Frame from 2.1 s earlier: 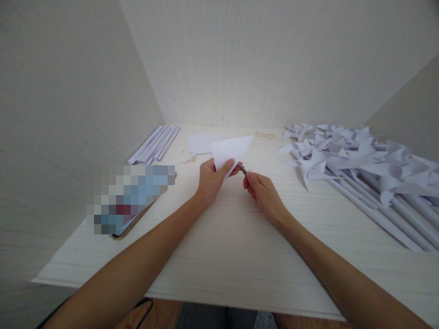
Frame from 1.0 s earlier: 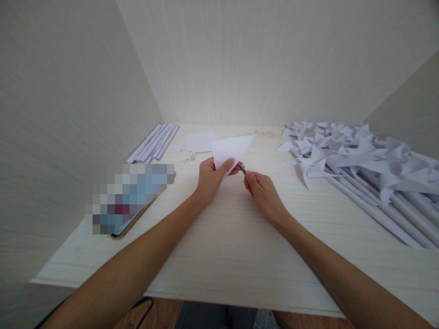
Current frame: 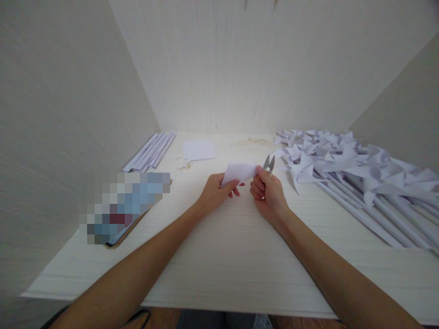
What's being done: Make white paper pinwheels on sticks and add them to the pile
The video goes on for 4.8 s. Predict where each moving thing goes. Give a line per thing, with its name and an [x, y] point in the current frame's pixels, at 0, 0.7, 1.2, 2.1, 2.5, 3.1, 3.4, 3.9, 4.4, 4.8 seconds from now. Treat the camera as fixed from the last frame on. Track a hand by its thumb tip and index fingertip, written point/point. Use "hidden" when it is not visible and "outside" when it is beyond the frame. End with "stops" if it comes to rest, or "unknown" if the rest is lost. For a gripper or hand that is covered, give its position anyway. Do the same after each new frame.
white paper square: [239, 173] [249, 188] [253, 190] [240, 183] [241, 180] [239, 181] [239, 183] [239, 180] [238, 174] [240, 177]
small metal thread snips: [268, 170] [269, 169] [274, 170] [271, 169] [272, 168] [271, 169] [272, 169] stops
left hand: [241, 181]/[243, 186] [243, 175]/[248, 182] [251, 201]/[252, 177] [239, 187]/[236, 179] [241, 187]/[237, 176] [241, 182]/[235, 177] [242, 187]/[235, 177] [237, 179]/[230, 169] [223, 167]/[217, 163] [225, 172]/[223, 168]
right hand: [256, 165]/[264, 182] [261, 171]/[256, 171] [265, 177]/[261, 172] [254, 167]/[267, 179] [254, 169]/[259, 174] [253, 170]/[257, 174] [251, 172]/[256, 174] [255, 174]/[258, 177] [262, 169]/[264, 179] [264, 170]/[266, 181]

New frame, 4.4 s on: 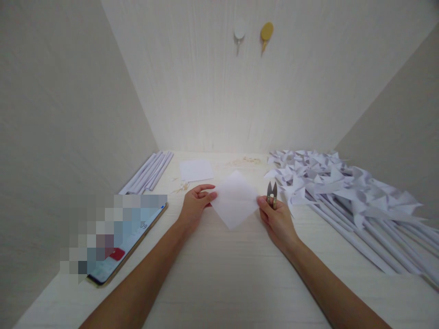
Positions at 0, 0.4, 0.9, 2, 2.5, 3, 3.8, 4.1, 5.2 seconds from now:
white paper square: [234, 199] [236, 204] [238, 208] [231, 199] [218, 191] [227, 197] [224, 190] [223, 187] [228, 167]
small metal thread snips: [271, 197] [269, 198] [268, 197] [265, 197] [267, 197] [263, 197] [248, 204] [248, 201] [254, 198]
left hand: [219, 193]/[214, 187] [221, 201]/[220, 193] [230, 211]/[229, 197] [228, 195]/[226, 192] [212, 188]/[213, 185] [222, 192]/[222, 189] [214, 188]/[215, 186] [226, 194]/[223, 189] [237, 184]/[234, 183]
right hand: [257, 196]/[259, 204] [259, 198]/[261, 207] [256, 194]/[261, 203] [251, 195]/[258, 206] [257, 196]/[259, 205] [247, 196]/[255, 207] [229, 210]/[239, 215] [232, 207]/[240, 212] [256, 192]/[243, 202]

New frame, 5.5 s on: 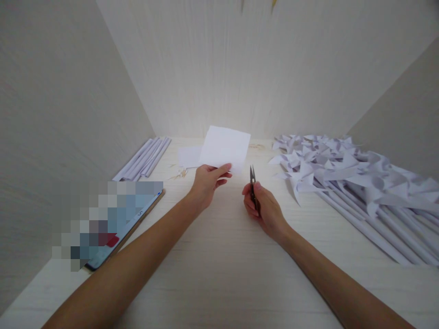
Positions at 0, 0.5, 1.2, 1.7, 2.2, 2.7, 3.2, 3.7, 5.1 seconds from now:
white paper square: [224, 150] [231, 150] [230, 152] [230, 153] [231, 152] [231, 152] [231, 152] [231, 153] [235, 159]
left hand: [233, 165]/[230, 167] [237, 167]/[237, 168] [239, 167]/[240, 171] [240, 168]/[239, 171] [240, 169]/[239, 172] [240, 169]/[239, 172] [241, 169]/[239, 173] [243, 170]/[239, 174] [246, 176]/[242, 179]
right hand: [254, 180]/[244, 194] [251, 184]/[245, 202] [249, 185]/[245, 202] [249, 184]/[245, 203] stops

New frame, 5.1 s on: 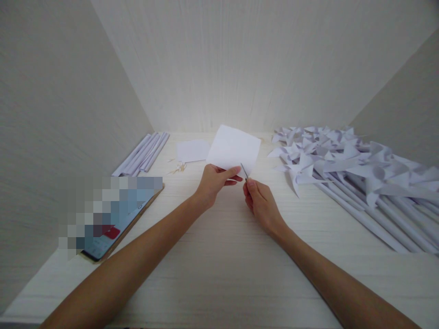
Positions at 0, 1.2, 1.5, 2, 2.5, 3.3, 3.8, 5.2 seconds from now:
white paper square: [233, 152] [237, 150] [237, 150] [238, 151] [239, 151] [241, 152] [242, 153] [237, 163]
small metal thread snips: [247, 177] [247, 177] [247, 177] [247, 177] [247, 178] [247, 177] [247, 177] [262, 169]
left hand: [245, 168]/[240, 172] [234, 159]/[229, 156] [234, 159]/[229, 156] [236, 161]/[231, 158] [236, 161]/[232, 159] [237, 164]/[234, 161] [238, 164]/[234, 161] [246, 182]/[242, 174]
right hand: [249, 175]/[247, 197] [249, 177]/[246, 197] [249, 177]/[247, 197] [249, 176]/[246, 197] [248, 176]/[247, 197] [249, 176]/[246, 196] [248, 176]/[247, 197] [265, 170]/[254, 183]

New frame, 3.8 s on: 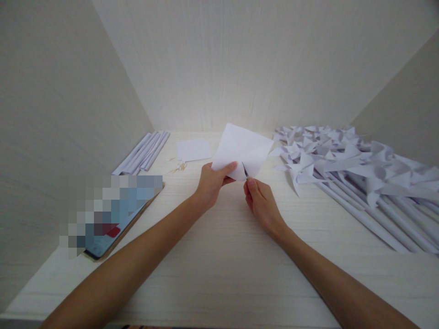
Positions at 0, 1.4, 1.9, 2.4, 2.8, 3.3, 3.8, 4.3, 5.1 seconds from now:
white paper square: [242, 152] [237, 162] [237, 169] [234, 158] [226, 132] [221, 133] [220, 134] [225, 140] [225, 139]
small metal thread snips: [247, 176] [263, 168] [267, 166] [255, 173] [246, 179] stops
left hand: [238, 163]/[235, 161] [246, 181]/[242, 173] [241, 179]/[236, 173] [233, 169]/[231, 169] [232, 154]/[229, 153] [228, 152]/[227, 154] [228, 152]/[226, 154] [232, 157]/[231, 157] [232, 157]/[233, 158]
right hand: [248, 175]/[247, 196] [265, 169]/[254, 183] [269, 167]/[259, 180] unknown

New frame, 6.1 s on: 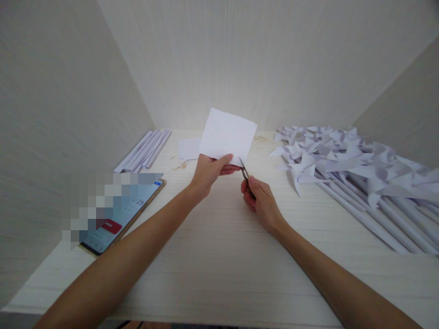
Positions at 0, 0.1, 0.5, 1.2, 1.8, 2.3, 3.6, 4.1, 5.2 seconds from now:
white paper square: [228, 137] [228, 137] [228, 137] [229, 137] [230, 139] [235, 145] [238, 148] [238, 149] [239, 151]
left hand: [234, 156]/[235, 156] [234, 156]/[235, 156] [234, 156]/[235, 155] [234, 157]/[235, 156] [236, 158]/[236, 158] [240, 162]/[240, 162] [244, 166]/[241, 163] stops

